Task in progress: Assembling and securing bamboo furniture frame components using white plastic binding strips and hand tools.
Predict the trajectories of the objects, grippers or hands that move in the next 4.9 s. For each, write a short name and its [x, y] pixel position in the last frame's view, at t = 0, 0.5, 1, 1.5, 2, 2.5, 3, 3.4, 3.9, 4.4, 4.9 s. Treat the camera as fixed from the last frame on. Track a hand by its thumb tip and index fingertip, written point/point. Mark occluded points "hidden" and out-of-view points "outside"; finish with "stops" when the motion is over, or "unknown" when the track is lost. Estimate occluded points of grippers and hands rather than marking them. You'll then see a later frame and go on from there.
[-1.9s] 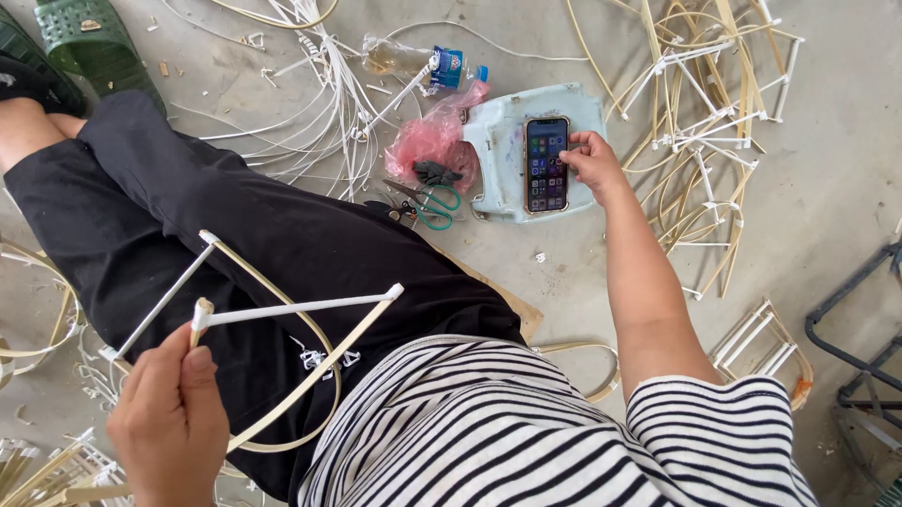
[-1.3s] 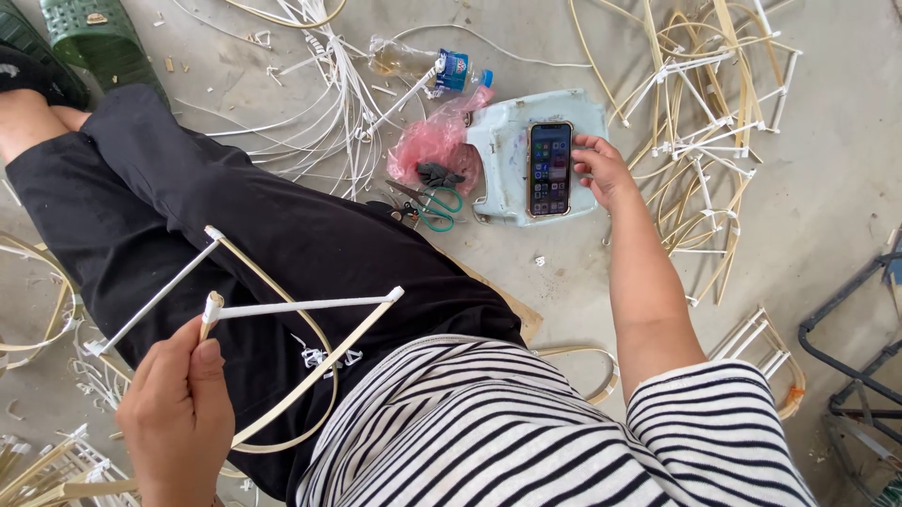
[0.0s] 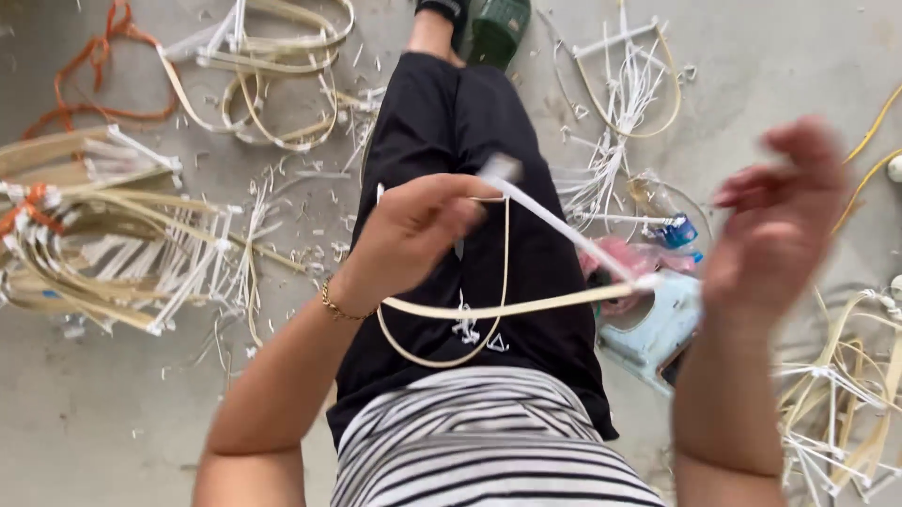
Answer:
bent bamboo strip: [500, 311] [420, 247] [460, 193] [271, 305] hidden hidden hidden hidden hidden hidden hidden
white plastic crossbar: [571, 232] [682, 284] [607, 335] [544, 236] [716, 213] [608, 252] [585, 266] [624, 298] [624, 298] [624, 298] hidden
U-shaped bamboo frame with white crossbar: [440, 365] [440, 365] [440, 365] [440, 365] [440, 365] [440, 365] [440, 365] [436, 378] [426, 99] [457, 161] [464, 135]
U-shaped bamboo frame with white crossbar: [645, 135] [645, 135] [645, 135] [645, 135] [645, 135] [645, 135] [645, 135] [645, 135] [669, 145] [676, 94] [434, 118]
left hand: [471, 210]/[488, 200] [329, 290]/[329, 273] [498, 343]/[496, 329] [495, 351]/[489, 356] [148, 292]/[121, 273] [286, 246]/[285, 242] unknown
right hand: [743, 225]/[769, 140] [739, 332]/[735, 357] [794, 283]/[786, 334] [538, 368]/[542, 344] [653, 272]/[651, 264] [581, 297]/[580, 290] [561, 322]/[560, 318] [615, 234]/[614, 229] [634, 182]/[646, 159] [705, 139]/[692, 153] [556, 214]/[578, 173]

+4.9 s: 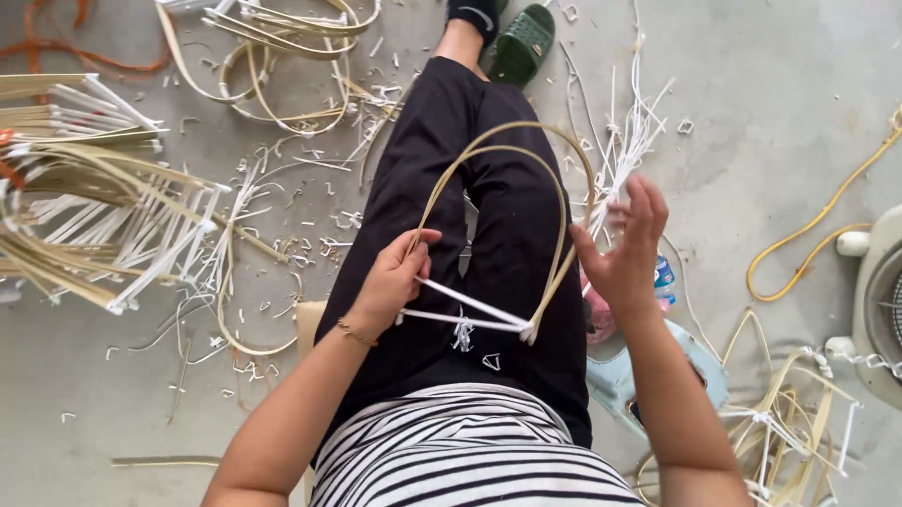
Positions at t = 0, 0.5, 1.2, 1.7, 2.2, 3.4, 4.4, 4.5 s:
U-shaped bamboo frame with white crossbar: [496, 146] [493, 132] [497, 127] [499, 133] [479, 136] [494, 131] stops
U-shaped bamboo frame with white crossbar: [524, 124] [503, 122] [495, 141] [498, 153] [695, 336] [541, 147] [491, 148] [492, 149]
left hand: [425, 248]/[439, 240] [395, 227]/[440, 221] [425, 242]/[439, 220] [427, 248]/[437, 224] [403, 236]/[428, 227] [423, 245]/[435, 225] stops
right hand: [573, 236]/[605, 202] [570, 268]/[585, 234] [560, 271]/[578, 234] [558, 281]/[576, 244] [655, 335]/[688, 296] [619, 283]/[620, 261] [557, 278]/[564, 256] [558, 278]/[564, 255]

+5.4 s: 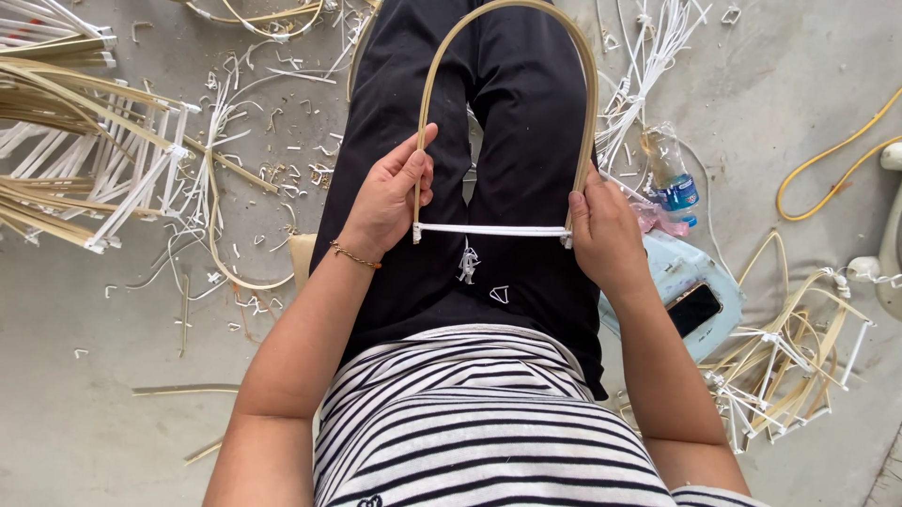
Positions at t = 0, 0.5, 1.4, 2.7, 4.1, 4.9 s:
U-shaped bamboo frame with white crossbar: [510, 4] [518, 3] outside [488, 122] [458, 149] [527, 109]
U-shaped bamboo frame with white crossbar: [527, 3] [533, 1] outside [494, 112] [463, 139] [532, 96]
bundle of white binding strips: [634, 106] [634, 106] [634, 106] [634, 106] [634, 106] [735, 118]
left hand: [422, 153]/[438, 129] [427, 156]/[439, 128] [422, 151]/[434, 118] [420, 113]/[428, 74] [484, 109]/[475, 93] [759, 176]/[789, 130]
right hand: [576, 195]/[583, 157] [576, 196]/[582, 160] [576, 191]/[569, 167] [565, 139]/[594, 83] [646, 158]/[643, 158] [735, 165]/[722, 161]

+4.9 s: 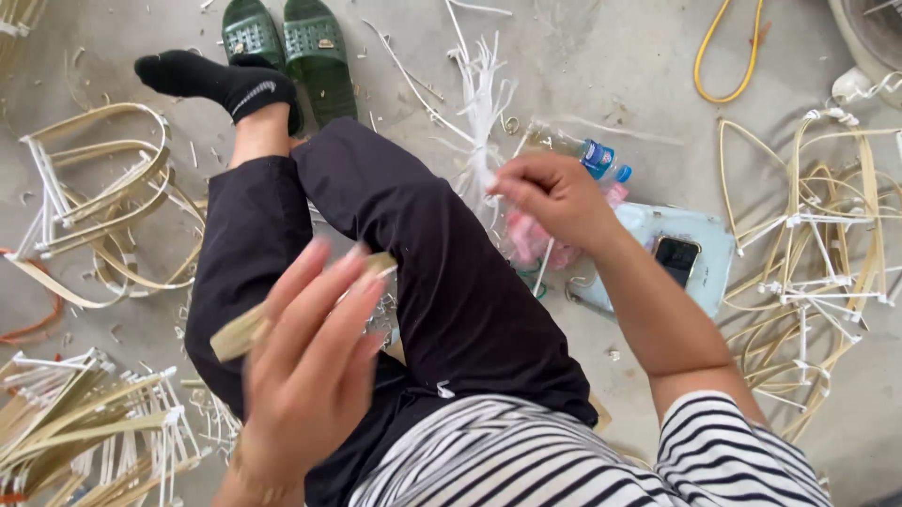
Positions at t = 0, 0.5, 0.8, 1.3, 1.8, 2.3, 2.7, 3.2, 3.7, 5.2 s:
U-shaped bamboo frame with white crossbar: [268, 324] [280, 302] stops
U-shaped bamboo frame with white crossbar: [262, 315] [278, 293] stops
bundle of white binding strips: [479, 148] [462, 186] [446, 221] [416, 217] [353, 210] [481, 54] stops
single white binding strip: hidden hidden hidden [537, 229] [103, 180] [290, 239] [291, 224] [203, 268] [209, 278] [150, 308]
green-handled scissors: [533, 280] [533, 280] [533, 280] [533, 280] [533, 280] [533, 280] [513, 251] [416, 462] [370, 491] hidden
left hand: [380, 317]/[367, 275] [456, 301]/[465, 255] [433, 235]/[442, 237] [496, 283]/[509, 285] [152, 363]/[159, 309] [310, 372]/[326, 342] [332, 347]/[352, 319] [309, 305]/[330, 281] [303, 309]/[326, 287] outside
right hand: [505, 188]/[496, 189] [501, 275]/[506, 262] unknown

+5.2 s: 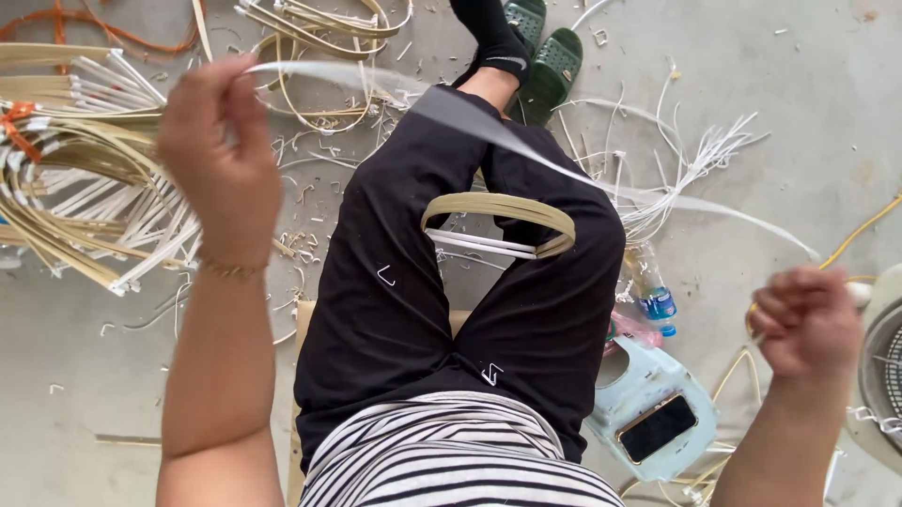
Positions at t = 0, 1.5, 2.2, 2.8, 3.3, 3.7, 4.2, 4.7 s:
U-shaped bamboo frame with white crossbar: [500, 207] [508, 227] [511, 244] [509, 234] [502, 246] [502, 246] [503, 244] [511, 246]
U-shaped bamboo frame with white crossbar: [503, 200] [515, 221] [517, 239] [515, 228] [509, 241] [508, 241] [509, 239] [517, 241]
single white binding strip: [493, 134] [577, 321] [512, 154] [520, 340] [442, 220] [593, 115] [560, 165] [462, 244]
left hand: [275, 91]/[259, 77] [499, 236]/[512, 204] [508, 254]/[516, 227] [509, 242]/[516, 220] [500, 263]/[506, 226] [500, 256]/[511, 234] [504, 256]/[506, 237] [508, 262]/[519, 229]
right hand: [824, 275]/[812, 296] [509, 252]/[516, 264] [514, 230]/[517, 241] [499, 301]/[514, 292] [503, 195]/[511, 211] [595, 183]/[597, 191] [509, 288]/[494, 291] [524, 182]/[531, 194]

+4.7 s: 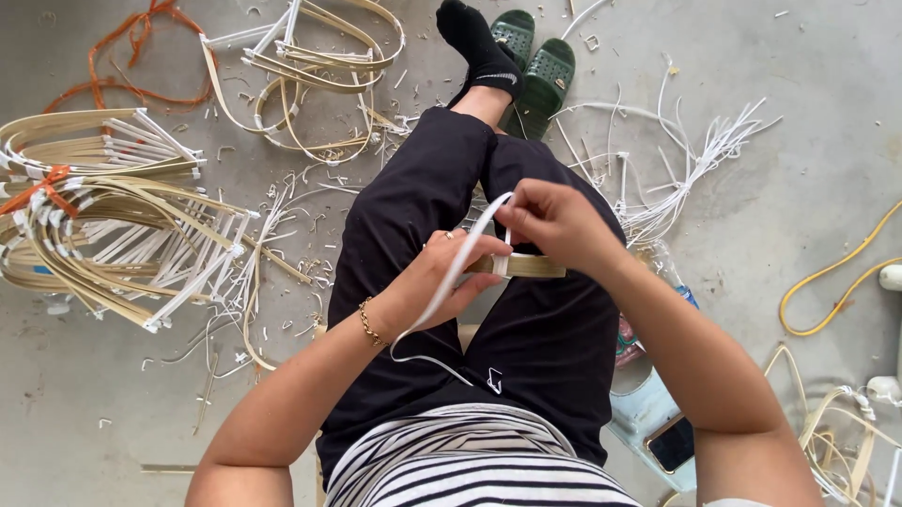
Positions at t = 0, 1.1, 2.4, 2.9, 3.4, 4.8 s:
U-shaped bamboo frame with white crossbar: [506, 261] [501, 267] [494, 265] [488, 259] [490, 269] [502, 254]
single white binding strip: [454, 268] [412, 204] [533, 209] [530, 187] [360, 202] [610, 297]
left hand: [497, 282]/[504, 249] [495, 293]/[505, 259] [488, 287]/[497, 262] [488, 277]/[490, 254] [470, 290]/[457, 255] [493, 289]/[488, 254]
right hand: [507, 204]/[515, 215] [503, 214]/[510, 226] [536, 171]/[536, 185] [497, 300]/[488, 297] [431, 212]/[438, 216] [541, 236]/[537, 239]

